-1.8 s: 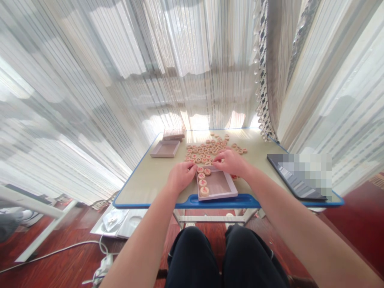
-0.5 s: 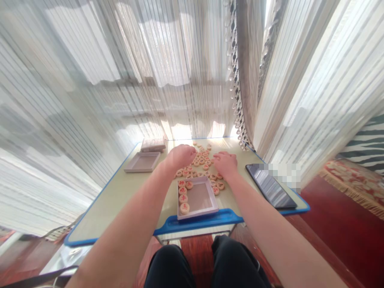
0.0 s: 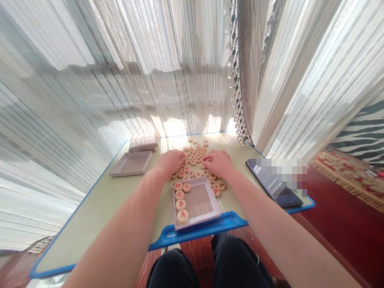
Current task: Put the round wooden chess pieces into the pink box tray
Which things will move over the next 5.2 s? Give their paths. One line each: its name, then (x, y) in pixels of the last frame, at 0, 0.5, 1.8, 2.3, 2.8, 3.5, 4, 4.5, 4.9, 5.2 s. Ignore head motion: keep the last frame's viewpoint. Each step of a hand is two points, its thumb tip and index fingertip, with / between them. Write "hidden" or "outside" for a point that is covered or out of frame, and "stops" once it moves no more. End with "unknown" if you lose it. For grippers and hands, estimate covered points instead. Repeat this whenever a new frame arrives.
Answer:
left hand: (185, 157)/(185, 160) (175, 160)/(181, 157) (181, 160)/(188, 155) (180, 162)/(188, 158) (176, 161)/(183, 154) (172, 160)/(177, 155) (170, 158)/(172, 154) (167, 159)/(170, 155) (170, 158)/(174, 155) (174, 157)/(181, 154)
right hand: (206, 162)/(204, 161) (204, 160)/(201, 158) (205, 165)/(200, 165) (200, 165)/(202, 163) (202, 165)/(202, 165) (207, 160)/(207, 156) (219, 158)/(217, 155) (219, 159)/(213, 154) (215, 159)/(212, 157) (210, 159)/(212, 158)

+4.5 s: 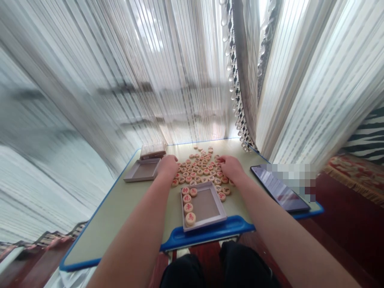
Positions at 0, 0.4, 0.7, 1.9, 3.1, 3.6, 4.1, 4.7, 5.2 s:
round wooden chess piece: hidden hidden hidden (203, 159) (203, 159) (203, 161) (200, 174) (193, 188) (193, 190)
left hand: (175, 165)/(177, 161) (178, 165)/(181, 161) (181, 163)/(188, 160) (203, 157)/(203, 157) (204, 158)/(203, 159) (204, 159)/(202, 160) (194, 165)/(192, 169) (184, 178)/(183, 189) (183, 179)/(183, 190)
right hand: (224, 164)/(218, 160) (220, 164)/(217, 163) (215, 165)/(217, 164) (205, 164)/(206, 160) (204, 164)/(204, 158) (203, 165)/(202, 160) (201, 179)/(198, 174) (195, 196)/(191, 190) (198, 195)/(191, 188)

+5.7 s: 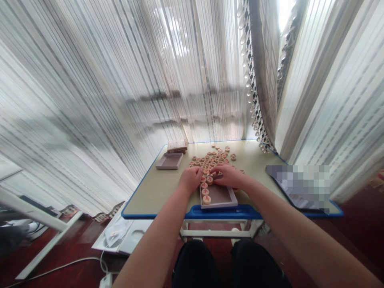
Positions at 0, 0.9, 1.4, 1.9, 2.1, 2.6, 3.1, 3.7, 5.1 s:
round wooden chess piece: hidden hidden hidden hidden hidden hidden (211, 156) (220, 154) (221, 155)
left hand: (202, 168)/(201, 177) (191, 163)/(195, 169) (204, 158)/(205, 159) (211, 160)/(213, 160) (212, 160)/(213, 160) (213, 158)/(215, 157) (211, 160)/(213, 156) (222, 155)/(220, 153) (224, 155)/(222, 150)
right hand: (214, 181)/(210, 175) (230, 163)/(227, 162) (227, 162)/(223, 161) (224, 161)/(221, 161) (223, 162)/(220, 162) (224, 161)/(221, 159) (224, 161)/(220, 161) (221, 157)/(221, 156) (222, 157)/(224, 152)

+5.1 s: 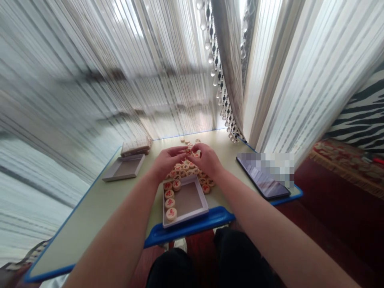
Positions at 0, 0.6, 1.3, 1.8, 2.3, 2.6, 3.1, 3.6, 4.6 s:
round wooden chess piece: (188, 154) (190, 155) (190, 181) (184, 197) (180, 196) stops
left hand: (190, 154)/(189, 147) (190, 156)/(189, 152) (168, 158)/(173, 164) (149, 179)/(155, 185) (156, 177)/(159, 184) (155, 176)/(158, 185) (153, 178)/(157, 186) (155, 178)/(158, 186) (159, 178)/(161, 185)
right hand: (189, 156)/(192, 150) (186, 160)/(192, 155) (189, 187)/(191, 179) (185, 204)/(187, 195) (182, 201)/(183, 197) (181, 201)/(181, 197) (181, 199)/(182, 197) (180, 200)/(183, 197) (181, 185)/(181, 183)

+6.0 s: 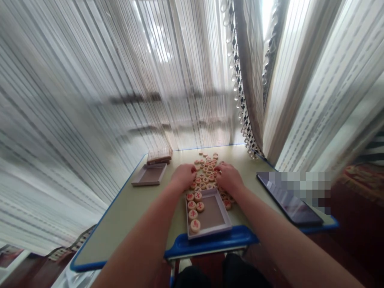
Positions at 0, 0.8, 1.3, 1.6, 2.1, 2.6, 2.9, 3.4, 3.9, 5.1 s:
round wooden chess piece: hidden (200, 175) (201, 174) (209, 170) (212, 168) (211, 167) (214, 166) (210, 199) (209, 203) (202, 202)
left hand: (196, 172)/(198, 171) (199, 179)/(203, 178) (200, 176)/(201, 177) (208, 172)/(211, 170) (213, 172)/(213, 167) (213, 172)/(213, 163) (200, 168)/(199, 158) (188, 177)/(188, 178) (185, 183)/(185, 192) (189, 185)/(187, 198)
right hand: (218, 172)/(215, 171) (217, 173)/(213, 173) (214, 172)/(212, 172) (210, 171)/(210, 170) (213, 171)/(212, 166) (213, 171)/(211, 167) (213, 169)/(213, 168) (213, 207)/(211, 202) (211, 208)/(210, 203) (204, 209)/(202, 199)

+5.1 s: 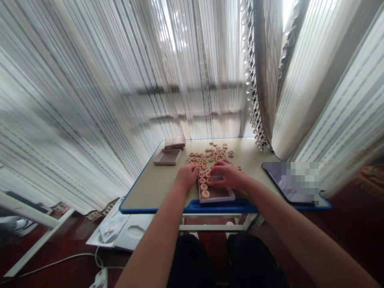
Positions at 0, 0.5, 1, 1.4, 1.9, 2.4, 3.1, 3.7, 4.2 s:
round wooden chess piece: hidden hidden hidden (229, 163) (216, 166) (213, 189) stops
left hand: (200, 165)/(198, 175) (187, 158)/(191, 164) unknown
right hand: (212, 184)/(210, 176) (232, 160)/(232, 160) (228, 164)/(227, 164) (227, 163)/(227, 163) (213, 166)/(210, 165) (207, 165)/(205, 165) (210, 179)/(208, 176) stops

